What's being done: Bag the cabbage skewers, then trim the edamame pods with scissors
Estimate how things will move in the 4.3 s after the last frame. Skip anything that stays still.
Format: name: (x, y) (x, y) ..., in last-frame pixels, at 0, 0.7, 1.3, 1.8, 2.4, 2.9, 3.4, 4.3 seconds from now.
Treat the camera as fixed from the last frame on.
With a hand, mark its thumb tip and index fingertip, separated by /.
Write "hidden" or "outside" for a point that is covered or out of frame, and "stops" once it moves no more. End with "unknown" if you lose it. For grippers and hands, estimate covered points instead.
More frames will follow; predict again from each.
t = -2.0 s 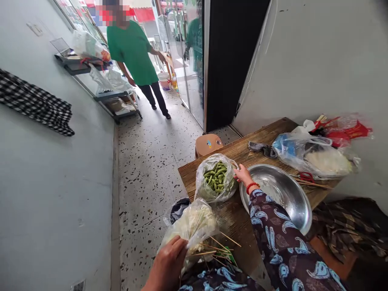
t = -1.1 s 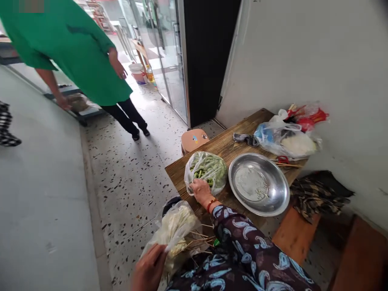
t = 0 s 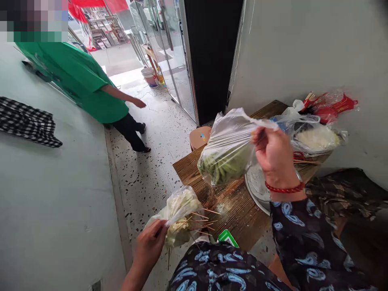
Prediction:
clear bag of cabbage skewers: (181, 216) (204, 192) (218, 175) (217, 180) (224, 179) (236, 178) (239, 179) (243, 169)
clear bag of edamame pods: (227, 155) (269, 180) (272, 177) stops
clear bag with white and blue contents: (306, 136) (306, 136) (306, 136) (306, 136) (306, 136) (306, 136) (306, 136) (306, 126)
left hand: (168, 224)/(170, 227) (191, 184)/(193, 187) (215, 167)/(215, 169) (220, 169)/(221, 173) (224, 171)/(225, 171) (237, 182)/(233, 185) (245, 184)/(244, 179) (249, 177)/(245, 179)
right hand: (259, 129)/(259, 127) (283, 179)/(281, 180) (263, 189)/(257, 184) (227, 172)/(223, 166) (227, 170)/(227, 169) (242, 172)/(237, 174) (244, 184)/(241, 187) (331, 145)/(323, 142)

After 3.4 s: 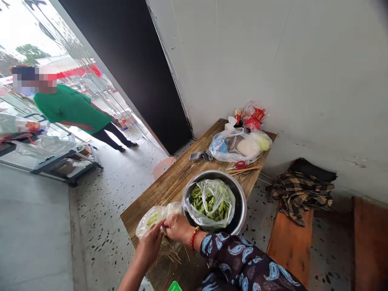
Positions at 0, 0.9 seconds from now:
clear bag of cabbage skewers: (158, 226) (165, 211)
left hand: (161, 231)/(166, 223) (168, 220)/(169, 223)
right hand: (164, 231)/(163, 234) (254, 157)/(248, 155)

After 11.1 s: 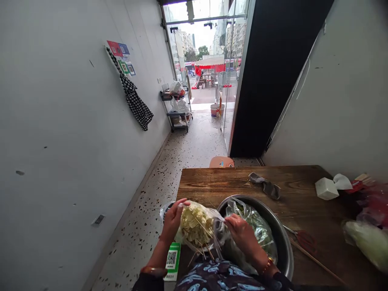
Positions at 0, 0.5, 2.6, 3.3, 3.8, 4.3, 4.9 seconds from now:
clear bag of cabbage skewers: (196, 224) (198, 227) (194, 220) (193, 233) (193, 230) (194, 225) (192, 226)
right hand: (225, 221)/(224, 229) (203, 215)/(202, 215) (185, 235)/(187, 237) (194, 222)/(192, 231) (193, 230)/(193, 231) (197, 222)/(195, 226) (197, 218)/(198, 222)

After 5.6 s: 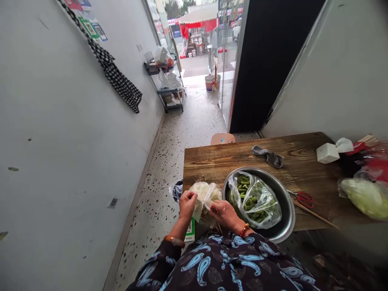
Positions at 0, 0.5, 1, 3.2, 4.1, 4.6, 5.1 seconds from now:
clear bag of cabbage skewers: (205, 200) (206, 195) (207, 196) (209, 194) (206, 185) (205, 158) (206, 158)
left hand: (196, 194)/(196, 198) (210, 202)/(211, 203) (199, 187)/(199, 190) unknown
right hand: (211, 211)/(212, 214) (211, 202)/(209, 204) (262, 200)/(257, 198) (220, 184)/(221, 186) (230, 184)/(226, 180) (253, 193)/(248, 192) (258, 193)/(252, 193)

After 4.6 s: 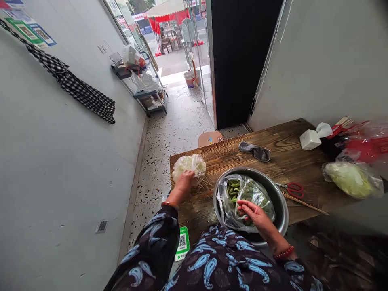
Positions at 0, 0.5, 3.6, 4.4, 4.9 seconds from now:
clear bag of cabbage skewers: (189, 170) (191, 168) (198, 171) stops
clear bag of edamame pods: (244, 200) (244, 200) (239, 217) (246, 220) (244, 219)
round steel basin: (251, 206) (251, 206) (243, 219) (245, 221) (245, 221)
left hand: (193, 174)/(193, 176) (191, 180)/(194, 177) (224, 249)/(212, 241) (224, 213)/(204, 211) (212, 210)/(214, 214)
right hand: (242, 205)/(238, 203) (248, 203)/(243, 202) (286, 182)/(276, 173) (266, 202)/(269, 206) (245, 202)/(236, 189)

